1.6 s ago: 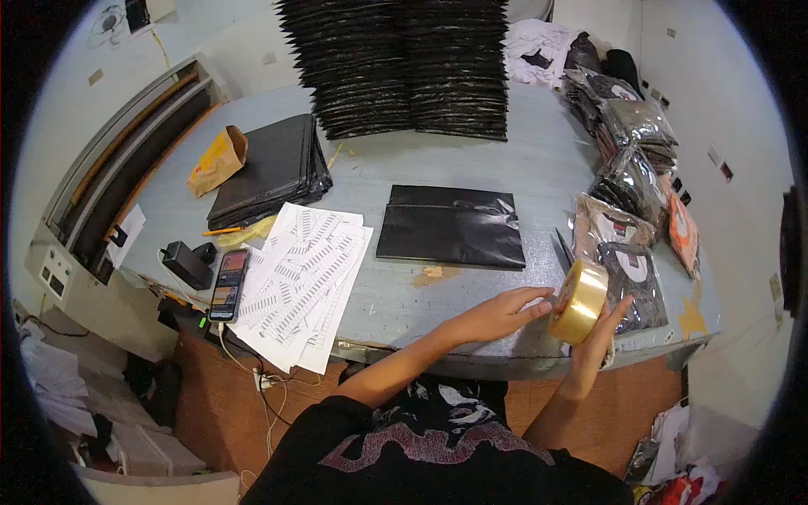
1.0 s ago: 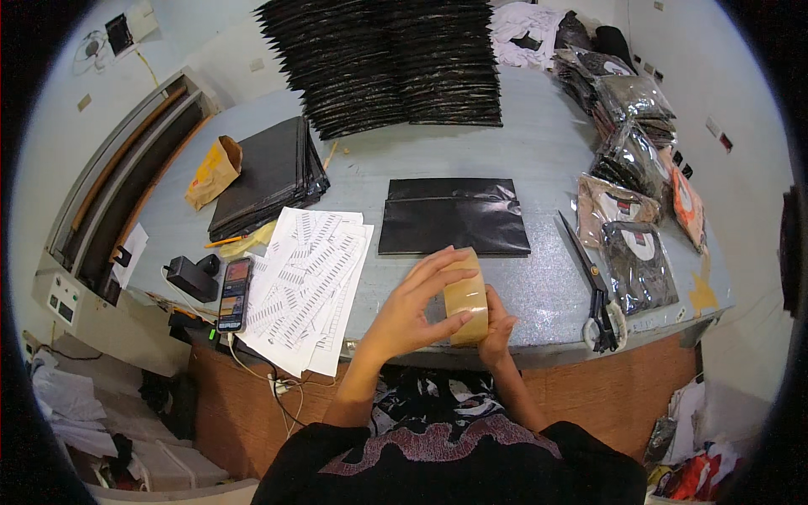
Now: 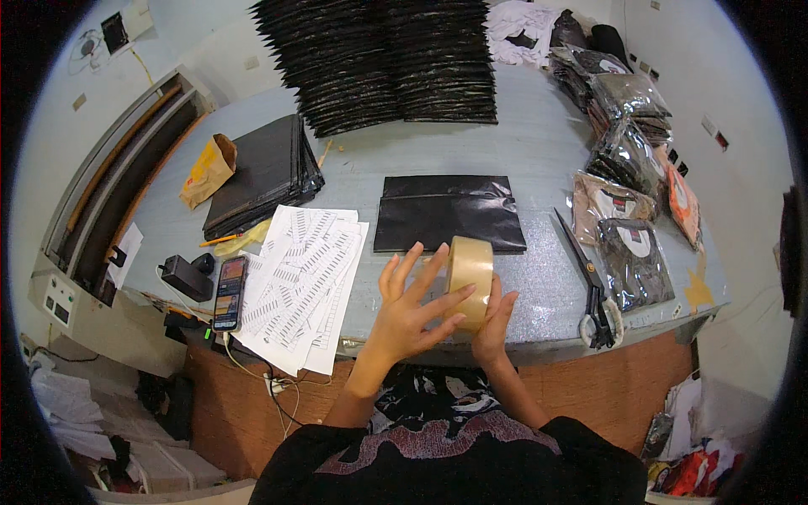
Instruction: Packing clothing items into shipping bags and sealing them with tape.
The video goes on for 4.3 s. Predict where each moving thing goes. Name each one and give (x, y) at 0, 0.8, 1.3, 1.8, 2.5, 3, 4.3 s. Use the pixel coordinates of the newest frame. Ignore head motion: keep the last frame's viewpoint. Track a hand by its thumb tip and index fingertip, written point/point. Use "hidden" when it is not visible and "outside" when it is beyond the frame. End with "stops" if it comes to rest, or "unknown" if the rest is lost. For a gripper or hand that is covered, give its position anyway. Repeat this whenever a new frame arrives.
roll of clear tan packing tape: (468, 283) (446, 287) stops
large black scissors with white-wrapped handles: (591, 280) (591, 280) (591, 280) (591, 280) (590, 277) (578, 275) (403, 314)
left hand: (461, 315)/(471, 286) (417, 276)/(414, 242) (404, 260)/(429, 241) (477, 340)/(492, 311) (571, 315)/(572, 312) (574, 305)/(572, 285) (364, 301)/(405, 320)
right hand: (516, 293)/(474, 266) (460, 408)/(437, 371) (441, 338)/(454, 312) (488, 318)/(489, 305) (595, 323)/(605, 311) (571, 302)/(581, 302) (450, 396)/(443, 367)

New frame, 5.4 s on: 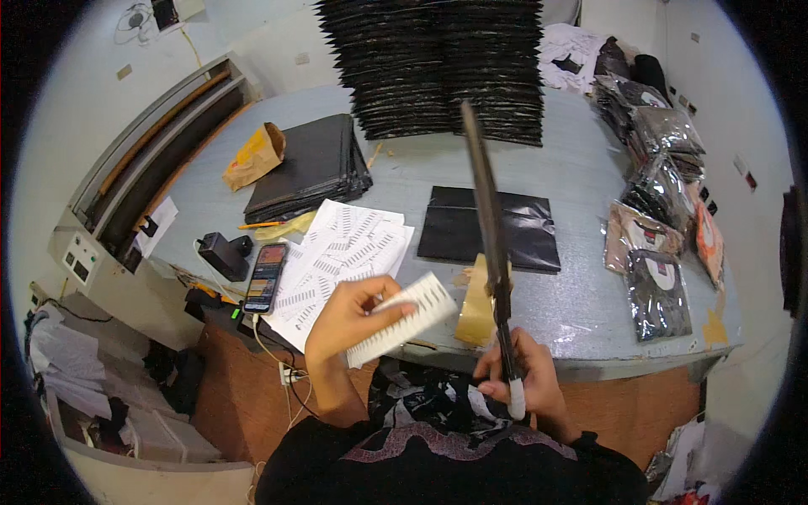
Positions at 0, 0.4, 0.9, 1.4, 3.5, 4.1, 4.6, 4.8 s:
large black scissors with white-wrapped handles: (500, 288) (541, 252) (585, 248) (510, 300) (453, 327) stops
long white strip of printed labels: (398, 319) (446, 369) (434, 339) (386, 310) hidden (357, 295) stops
left hand: (407, 304)/(399, 306) (443, 334)/(451, 355) (488, 363)/(490, 324) (453, 304)/(460, 261) unknown
right hand: (478, 391)/(492, 361) (493, 350)/(513, 332) (500, 333)/(526, 315) (496, 419)/(483, 363) (449, 416)/(461, 385) stops

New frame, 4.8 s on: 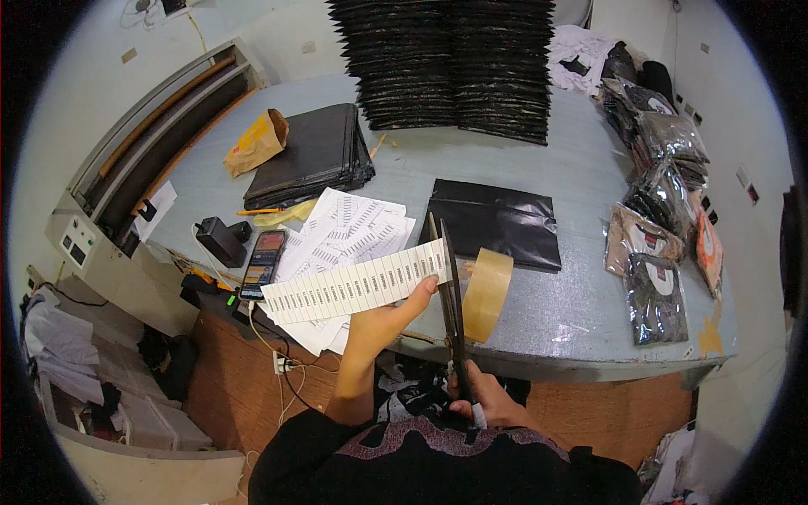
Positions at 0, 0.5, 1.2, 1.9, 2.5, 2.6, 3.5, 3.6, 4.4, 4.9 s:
large black scissors with white-wrapped handles: (453, 322) (455, 322) (454, 325) (454, 323) (453, 323) (454, 322) (442, 316) (443, 315) (412, 337) (422, 329)
long white strip of printed labels: (356, 285) (357, 286) (357, 289) (355, 288) (354, 289) (354, 288) (350, 271) (355, 265) hidden hidden
left hand: (430, 281)/(426, 261) (431, 282)/(425, 262) (432, 286)/(428, 264) (434, 284)/(430, 263) (435, 284)/(431, 263) (435, 284)/(431, 262) (419, 265)/(416, 251) (416, 259)/(414, 249) (433, 312)/(437, 299) (432, 306)/(435, 300)
right hand: (446, 408)/(458, 379) (445, 404)/(458, 380) (445, 404)/(460, 381) (445, 401)/(458, 381) (444, 398)/(458, 380) (444, 397)/(458, 380) (440, 383)/(454, 373) (440, 378)/(452, 374) (431, 408)/(444, 383) (433, 403)/(446, 381)

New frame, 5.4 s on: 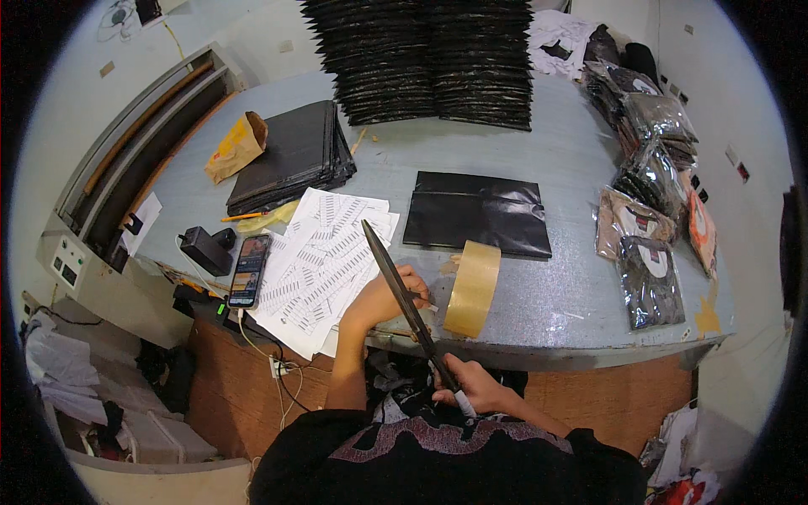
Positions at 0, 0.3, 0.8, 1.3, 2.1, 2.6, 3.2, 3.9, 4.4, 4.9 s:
roll of clear tan packing tape: (472, 289) (472, 289) (472, 289) (472, 289) (472, 289) (472, 289) (472, 289) (470, 304) (469, 309) (470, 312)
large black scissors with white-wrapped handles: (418, 326) (417, 326) (459, 302) (581, 265) (593, 282) stops
small white paper label: (431, 306) (429, 303) (410, 269) (474, 291) (574, 324) (562, 323) (537, 302) (535, 302) (506, 319) (479, 323)
left hand: (425, 304)/(422, 297) (424, 305)/(421, 298) (413, 266)/(413, 263) (580, 320)/(582, 317) (557, 334)/(571, 316) (543, 337)/(558, 314) (452, 222)/(472, 221) (456, 293)/(468, 261) (453, 299)/(468, 265) (457, 311)/(462, 260)
right hand: (431, 398)/(442, 375) (430, 397)/(440, 373) (473, 397)/(470, 379) (573, 311)/(587, 311) (592, 311)/(604, 303) (563, 329)/(575, 319) (557, 303)/(548, 303) (556, 294)/(548, 301) (529, 308)/(525, 314) (497, 319)/(500, 320)

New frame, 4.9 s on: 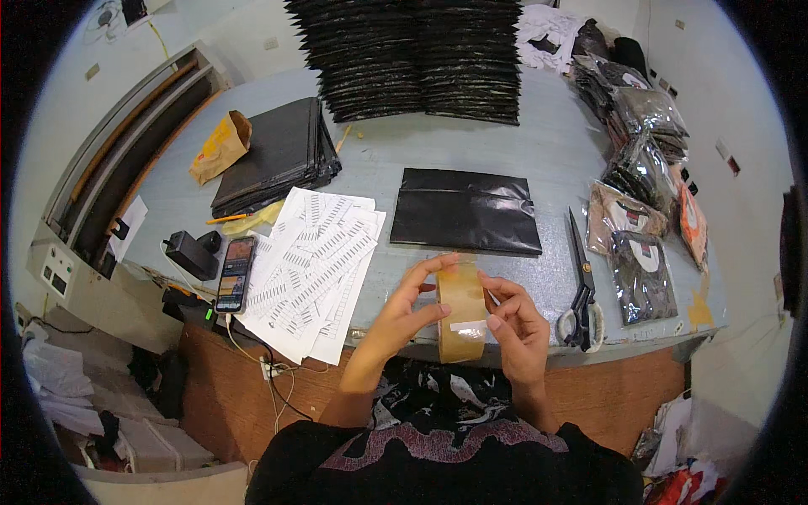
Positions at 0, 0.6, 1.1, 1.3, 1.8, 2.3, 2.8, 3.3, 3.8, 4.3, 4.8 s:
small white paper label: (470, 324) (462, 326) (493, 319) (494, 319) (466, 325) stops
left hand: (447, 312)/(451, 260) (445, 314)/(451, 264) (455, 327)/(464, 276) (453, 320)/(461, 275) stops
right hand: (488, 320)/(492, 321) (482, 323)/(487, 324) (517, 309)/(514, 314) (517, 309)/(513, 316) (486, 321)/(489, 323) stops

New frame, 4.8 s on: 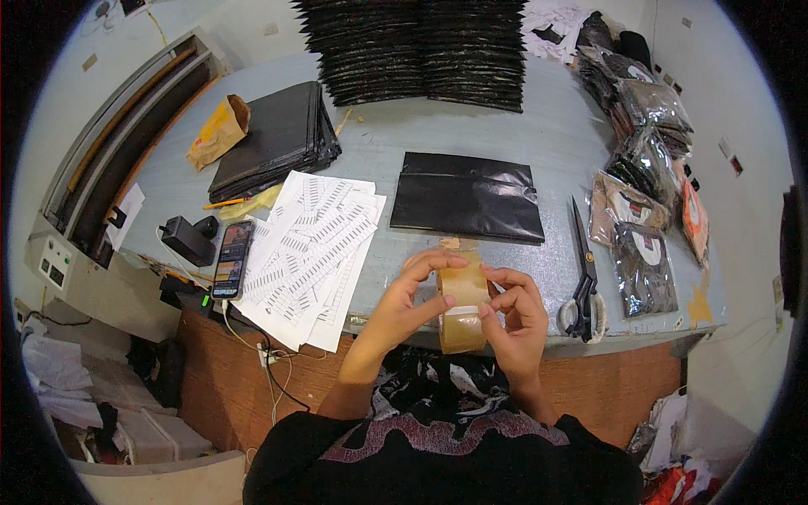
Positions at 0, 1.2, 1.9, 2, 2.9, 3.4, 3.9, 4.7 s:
roll of clear tan packing tape: (463, 303) (460, 271) (468, 262) (471, 262) (476, 260) (470, 260) (472, 261) (462, 266)
large black scissors with white-wrapped handles: (587, 269) (587, 269) (587, 269) (587, 269) (584, 285) (569, 312) (546, 350) (521, 341)
small white paper label: (462, 311) (441, 254) (443, 251) (445, 252) (460, 244) (454, 241) (454, 241) (439, 270)
left hand: (454, 301)/(461, 266) (431, 261)/(439, 231) (441, 250)/(432, 207) (440, 249)/(433, 207) (452, 238)/(448, 199) (450, 233)/(449, 194) (449, 230)/(450, 198) (429, 265)/(418, 239)
right hand: (481, 308)/(487, 308) (480, 299)/(474, 244) (501, 271)/(494, 216) (526, 274)/(531, 224) (592, 302)/(582, 306) (660, 356)/(591, 353) (647, 413)/(601, 401) (584, 408)/(563, 391)

